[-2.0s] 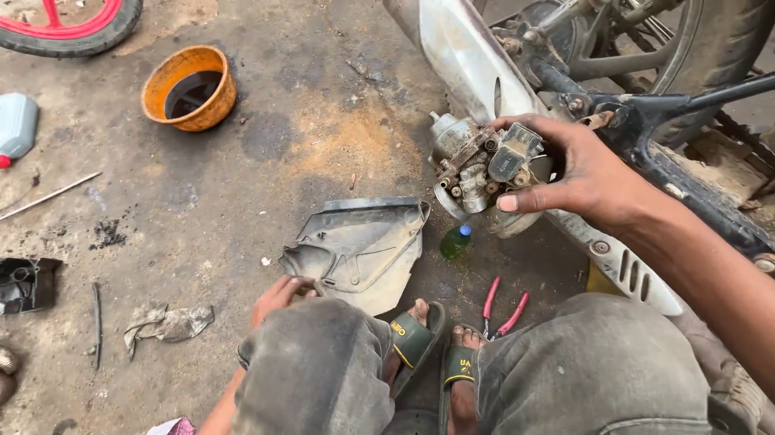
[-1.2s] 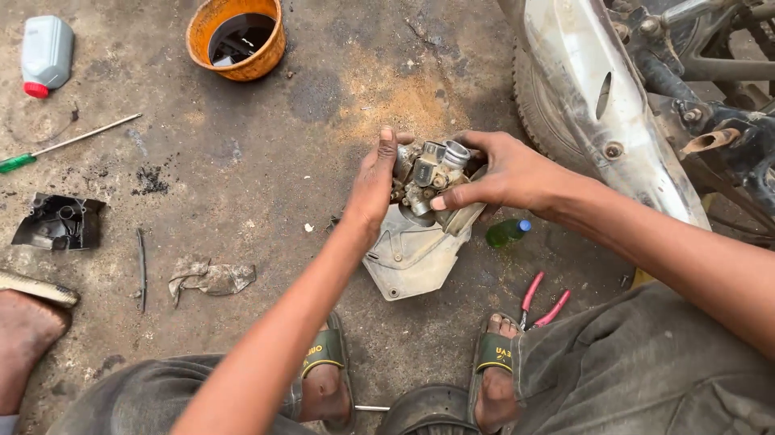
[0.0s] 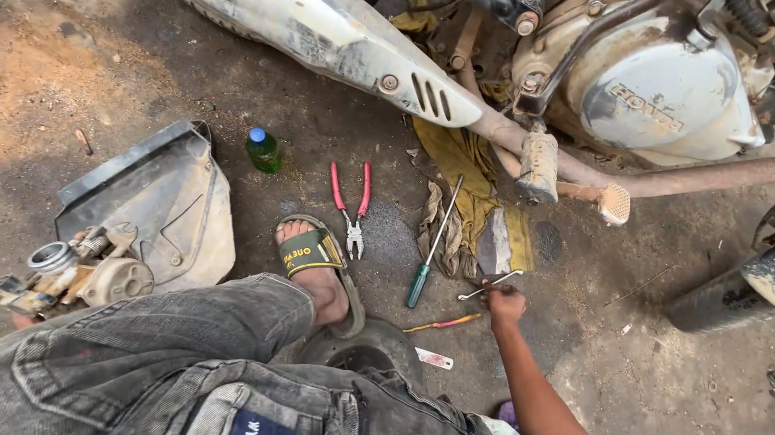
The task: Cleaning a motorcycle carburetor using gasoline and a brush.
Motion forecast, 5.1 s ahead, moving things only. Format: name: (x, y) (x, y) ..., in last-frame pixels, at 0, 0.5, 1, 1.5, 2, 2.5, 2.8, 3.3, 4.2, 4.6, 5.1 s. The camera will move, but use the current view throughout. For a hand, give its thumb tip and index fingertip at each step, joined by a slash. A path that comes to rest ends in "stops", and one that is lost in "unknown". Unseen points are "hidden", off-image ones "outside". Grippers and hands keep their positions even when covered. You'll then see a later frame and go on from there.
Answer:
metal carburetor: (82, 273) (115, 248) (124, 250) (117, 260) (128, 280) (153, 312) (169, 324) (193, 324) (191, 289) (171, 286) (152, 287)
flat metal scraper blade: (434, 359) (434, 359) (437, 329) (439, 301) (401, 261) (409, 243) (406, 209) (367, 215) (275, 238) (161, 242) (163, 253)
small silver spanner: (490, 285) (431, 317) (433, 338) (435, 310) (405, 263) (414, 242) (411, 202) (392, 198) (310, 245) stops
screwdriver with dark green handle: (432, 248) (432, 248) (432, 248) (432, 248) (432, 248) (428, 256) (411, 209) (367, 188) (313, 252) stops
yellow and pink toothbrush: (442, 324) (438, 324) (458, 362) (469, 310) (441, 275) (428, 243) hidden hidden (336, 254) stops
left hand: (250, 196)/(273, 175) (312, 240)/(322, 226) (311, 241)/(320, 227) (316, 247)/(323, 234) (284, 215)/(293, 199) (204, 268)/(215, 251) (144, 326)/(157, 305) (138, 337)/(156, 307) (139, 313)/(150, 292) (142, 289)/(140, 292) (133, 289)/(127, 293)
right hand: (493, 281)/(494, 286) (453, 330)/(458, 311) (440, 369)/(443, 352) (455, 332)/(460, 313) (419, 289)/(428, 279) (413, 258)/(429, 260) (385, 240)/(408, 235) (372, 232)/(386, 221) (291, 222)/(274, 215) (139, 240)/(141, 235) (134, 251)/(146, 248)

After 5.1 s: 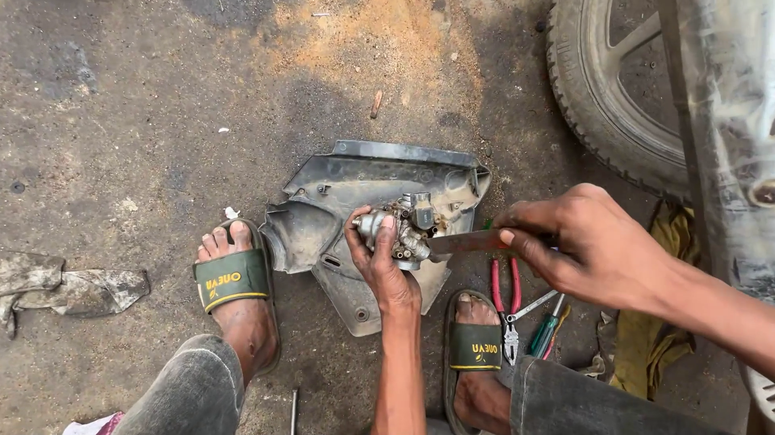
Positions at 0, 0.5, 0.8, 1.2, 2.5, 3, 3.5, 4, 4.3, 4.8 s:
metal carburetor: (402, 232) (410, 228) (421, 229) (420, 231) (424, 230) (419, 224) (419, 240) (407, 255) (408, 251) (402, 255)
flat metal scraper blade: (478, 242) (471, 248) (473, 251) (476, 254) (455, 232) (463, 240) (511, 196) (503, 233) (492, 251) (478, 248)
left hand: (390, 222)/(369, 211) (398, 220)/(373, 206) (414, 220)/(386, 200) (413, 220)/(387, 202) (389, 217)/(390, 208) (380, 219)/(379, 214) (395, 237)/(384, 219) (370, 253)/(374, 213) (391, 258)/(386, 227) (375, 241)/(372, 222)
right hand: (498, 246)/(492, 240) (513, 260)/(509, 257) (526, 270)/(495, 262) (528, 257)/(513, 257) (522, 262)/(477, 220) (475, 263)/(447, 214) (544, 229)/(508, 200) (514, 253)/(480, 219) (500, 272)/(466, 233) (489, 265)/(461, 240)

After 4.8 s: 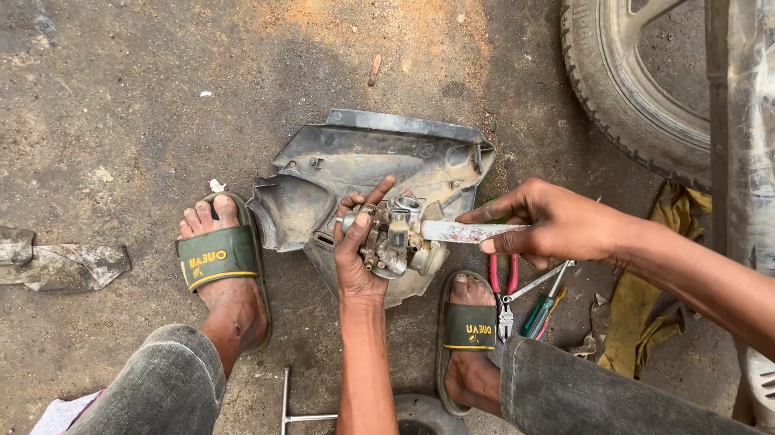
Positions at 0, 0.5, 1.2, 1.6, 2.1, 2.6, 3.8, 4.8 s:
metal carburetor: (397, 238) (344, 202) (168, 75) (227, 130) (300, 155) (313, 164) (335, 187) (337, 202)
flat metal scraper blade: (477, 233) (487, 171) (418, 128) (415, 54) (508, 261) (470, 280) (473, 270) (408, 195)
left hand: (369, 223)/(367, 201) (359, 193)/(323, 181) (203, 83)/(159, 34) (190, 85)/(168, 75) (288, 121)/(276, 99) (302, 134)/(288, 114) (323, 158)/(317, 140) (319, 165)/(327, 147)
right hand: (487, 252)/(459, 223) (487, 194)/(475, 164) (456, 138)/(440, 120) (438, 91)/(426, 86) (499, 286)/(494, 264) (479, 307)/(488, 284) (474, 281)/(485, 265) (406, 210)/(414, 189)

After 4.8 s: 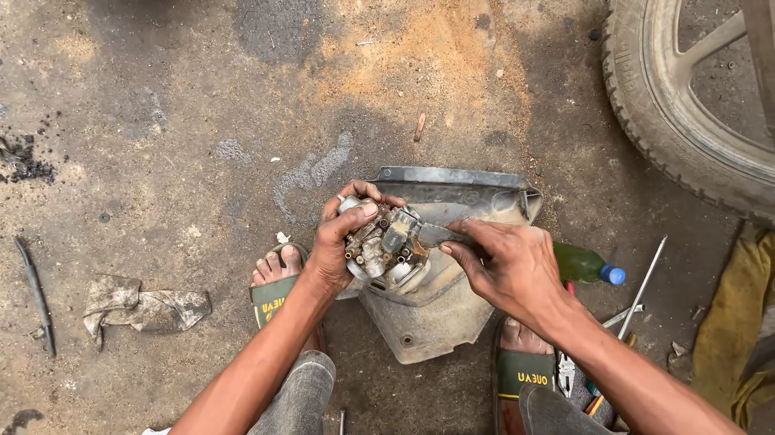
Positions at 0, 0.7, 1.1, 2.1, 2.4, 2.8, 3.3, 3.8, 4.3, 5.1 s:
metal carburetor: (385, 243) (383, 239) (376, 234) (222, 208) (206, 213) (201, 212) (215, 205) (207, 196) (205, 196) (213, 196)
flat metal scraper blade: (448, 237) (452, 241) (444, 226) (267, 172) (245, 166) (238, 168) (260, 165) (265, 164) (263, 175) (261, 175)
left hand: (369, 213)/(377, 196) (369, 213)/(371, 193) (357, 206)/(361, 188) (181, 200)/(176, 185) (155, 207)/(147, 194) (156, 203)/(148, 186) (166, 195)/(158, 176) (168, 188)/(155, 169) (174, 184)/(160, 170) (189, 184)/(173, 169)
right hand: (446, 251)/(454, 231) (449, 249)/(448, 232) (444, 237)/(448, 220) (280, 177)/(282, 176) (243, 173)/(238, 166) (248, 168)/(249, 163) (258, 175)/(263, 174) (271, 171)/(258, 152) (275, 173)/(264, 162) (283, 174)/(282, 162)

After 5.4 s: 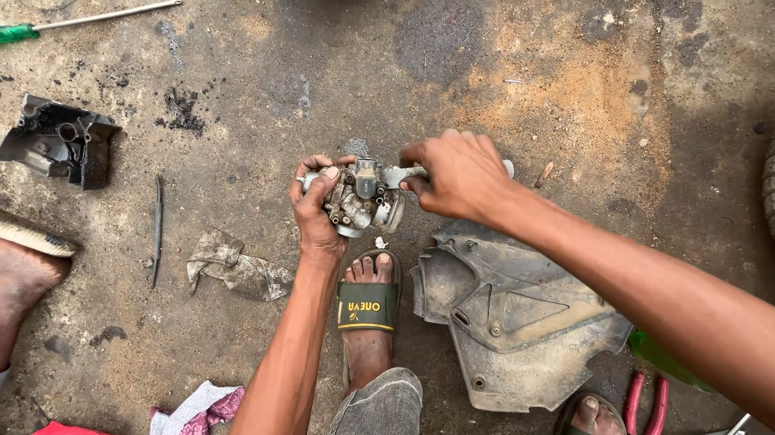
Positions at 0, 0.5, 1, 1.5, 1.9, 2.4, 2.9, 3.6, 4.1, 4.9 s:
metal carburetor: (360, 197) (355, 200) (361, 200) (354, 192) (368, 194) (363, 203) (371, 198) (379, 195) (382, 198) (387, 192)
flat metal scraper blade: (408, 175) (395, 181) (412, 181) (436, 147) (442, 144) (444, 156) (412, 187) (397, 192) stops
left hand: (334, 176)/(328, 160) (323, 176)/(325, 163) (332, 179)/(329, 162) (322, 172)/(319, 156) (375, 184)/(356, 175) (341, 178)/(335, 175) (347, 184)/(337, 181) (356, 180)/(345, 179) (359, 175)/(344, 176) (363, 176)/(340, 186)
right hand: (418, 187)/(407, 166) (411, 176)/(408, 170) (421, 180)/(412, 170) (431, 156)/(432, 148) (438, 156)/(441, 143) (442, 165)/(439, 153) (448, 190)/(430, 187) (420, 179)/(416, 186) (421, 196)/(433, 202) (438, 185)/(424, 183)

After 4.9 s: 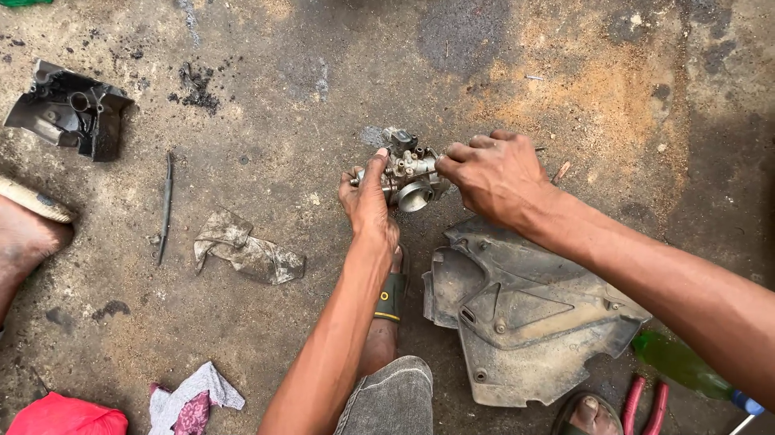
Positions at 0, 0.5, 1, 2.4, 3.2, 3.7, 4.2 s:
metal carburetor: (406, 175) (417, 179) (445, 173) (442, 161) (425, 138) (417, 142) (412, 144)
flat metal scraper blade: (424, 176) (428, 138) (473, 112) (486, 204) (524, 171) (499, 163) (502, 148)
left hand: (383, 157)/(357, 166) (384, 160)/(369, 167) (414, 170)/(407, 164) (412, 161)/(444, 160) (390, 156)/(413, 146) (399, 182)/(406, 125) (367, 157)/(401, 125)
right hand: (461, 170)/(446, 167) (441, 161)/(456, 161) (471, 122)/(472, 138) (475, 208)/(454, 181) (526, 195)/(512, 166) (497, 183)/(485, 137) (503, 179)/(485, 139)

